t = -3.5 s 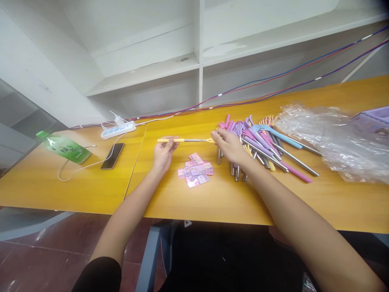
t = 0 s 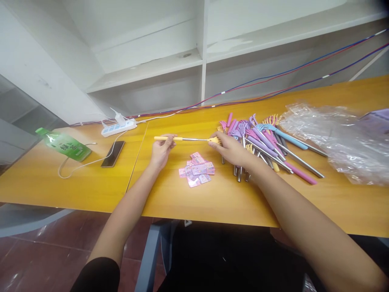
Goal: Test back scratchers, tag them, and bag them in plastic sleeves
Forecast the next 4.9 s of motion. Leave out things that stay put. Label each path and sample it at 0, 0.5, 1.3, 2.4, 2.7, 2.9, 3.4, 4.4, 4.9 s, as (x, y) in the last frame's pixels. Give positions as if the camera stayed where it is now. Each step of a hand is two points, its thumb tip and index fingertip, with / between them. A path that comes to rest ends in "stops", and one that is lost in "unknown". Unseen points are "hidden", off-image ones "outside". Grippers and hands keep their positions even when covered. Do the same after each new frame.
yellow telescopic back scratcher: (187, 140) (191, 141) (210, 140) (195, 138) (195, 139) (195, 138) (197, 141) (192, 141) (189, 141)
clear plastic sleeve: hidden hidden hidden hidden hidden hidden hidden (206, 128) (190, 158)
left hand: (174, 136)/(173, 138) (179, 140)/(178, 140) (198, 154)/(198, 147) (190, 148)/(191, 148) stops
right hand: (209, 142)/(211, 142) (209, 142)/(210, 141) (221, 133)/(226, 122) (240, 157)/(237, 142) (240, 150)/(239, 137) (250, 145)/(250, 130) unknown

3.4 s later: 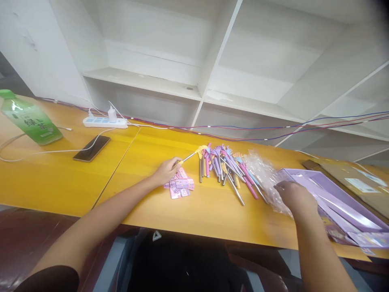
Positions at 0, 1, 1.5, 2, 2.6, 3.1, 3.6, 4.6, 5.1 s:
yellow telescopic back scratcher: (188, 158) (186, 157) (184, 157) (208, 171) (204, 184) (203, 182) (206, 175) (197, 176) (196, 174)
clear plastic sleeve: hidden (203, 151) (182, 172) (177, 173) (175, 165) (182, 166) (167, 154) (171, 154) (175, 155)

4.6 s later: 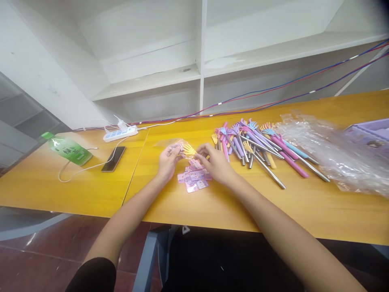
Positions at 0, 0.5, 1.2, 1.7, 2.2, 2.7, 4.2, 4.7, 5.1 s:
yellow telescopic back scratcher: (207, 165) (205, 164) (187, 155) (169, 143) (173, 142) (164, 143) (174, 145) (185, 145) (188, 143)
clear plastic sleeve: (172, 148) (177, 148) (169, 145) (151, 137) (170, 140) (161, 140) (171, 142) (184, 143) (186, 142)
left hand: (181, 147)/(180, 146) (187, 152)/(184, 150) (192, 158)/(187, 150) (176, 146)/(171, 142) (197, 163)/(193, 156) (183, 153)/(192, 155) (189, 155)/(186, 153) (196, 168)/(197, 154) (196, 170)/(196, 161)
right hand: (196, 155)/(197, 153) (193, 154)/(202, 155) (192, 157)/(198, 159) (198, 153)/(199, 152) (190, 161)/(193, 156) (191, 161)/(191, 158) (190, 161)/(191, 163) (192, 156)/(194, 153) (190, 159)/(188, 156)

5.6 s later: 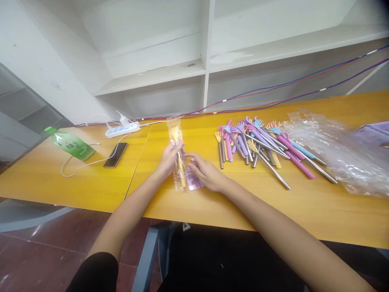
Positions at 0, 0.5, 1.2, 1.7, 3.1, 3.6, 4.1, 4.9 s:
yellow telescopic back scratcher: (179, 157) (171, 167) (169, 179) (169, 187) (170, 188) stops
clear plastic sleeve: (179, 155) (172, 164) (171, 177) (171, 183) stops
pink and purple paper tag: hidden (197, 168) (206, 154) (207, 153) (214, 148) (204, 146) (204, 141) (201, 150)
left hand: (183, 142)/(183, 145) (182, 145)/(178, 146) (190, 158)/(188, 154) (196, 157)/(193, 156) (190, 162)/(204, 151) (191, 162)/(200, 144) (191, 164)/(196, 141) (191, 157)/(185, 153)
right hand: (189, 164)/(184, 159) (196, 182)/(192, 173) (200, 157)/(203, 148) (196, 156)/(201, 152) (207, 148)/(205, 146) (205, 147)/(203, 145) (204, 144)/(210, 146) (209, 153)/(207, 153)

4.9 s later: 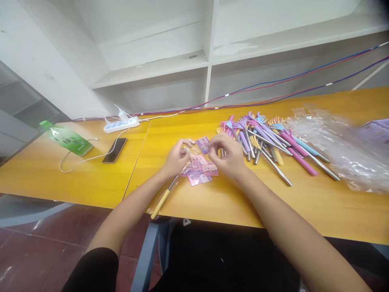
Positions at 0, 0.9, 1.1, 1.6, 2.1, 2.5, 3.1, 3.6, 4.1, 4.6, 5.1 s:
yellow telescopic back scratcher: (172, 185) (177, 186) (176, 188) (175, 190) (175, 191) (176, 192) (177, 192) (177, 193) stops
clear plastic sleeve: (173, 182) (177, 182) (176, 184) (175, 186) (175, 187) (176, 188) (177, 188) (177, 188) (175, 192) stops
pink and purple paper tag: (204, 145) hidden hidden (205, 138) (203, 140) (200, 144) (197, 149) (200, 150) (201, 153) (197, 155) (198, 155)
left hand: (192, 153)/(187, 148) (188, 155)/(194, 144) (186, 155)/(195, 139) (188, 157)/(198, 138) (192, 159)/(199, 137) (195, 159)/(197, 137) (196, 160)/(199, 137) (197, 161)/(200, 138) (193, 164)/(206, 145) (191, 162)/(204, 152) (191, 160)/(203, 151)
right hand: (212, 149)/(210, 148) (205, 153)/(198, 140) (204, 152)/(196, 141) (211, 140)/(206, 135) (209, 142)/(210, 140) (208, 144)/(206, 141) (204, 146)/(200, 146) (205, 146)/(203, 145) stops

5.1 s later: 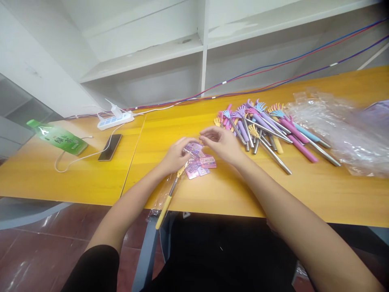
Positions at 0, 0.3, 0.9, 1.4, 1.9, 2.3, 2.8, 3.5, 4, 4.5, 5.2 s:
yellow telescopic back scratcher: (172, 191) (172, 191) (180, 185) (179, 185) (188, 165) (171, 138) outside hidden hidden hidden hidden
clear plastic sleeve: (173, 187) (173, 187) (180, 180) (179, 180) (192, 159) (168, 132) outside outside hidden hidden hidden
pink and purple paper tag: (194, 148) (194, 150) (198, 144) (199, 142) (219, 123) (156, 104) outside outside outside stops
left hand: (187, 154)/(199, 143) (188, 154)/(198, 147) (200, 154)/(201, 146) (199, 152)/(201, 143) (203, 155)/(200, 154) (174, 126)/(173, 136) (189, 140)/(196, 142) (191, 146)/(193, 145) (192, 149)/(195, 149) (194, 150)/(198, 151) (195, 152)/(199, 153)
right hand: (199, 138)/(200, 135) (199, 137)/(201, 135) (204, 136)/(201, 136) (196, 142)/(195, 135) (212, 122)/(212, 121) (173, 160)/(175, 160) outside outside (261, 112)/(256, 117) (222, 136)/(228, 130) (232, 133)/(232, 129)

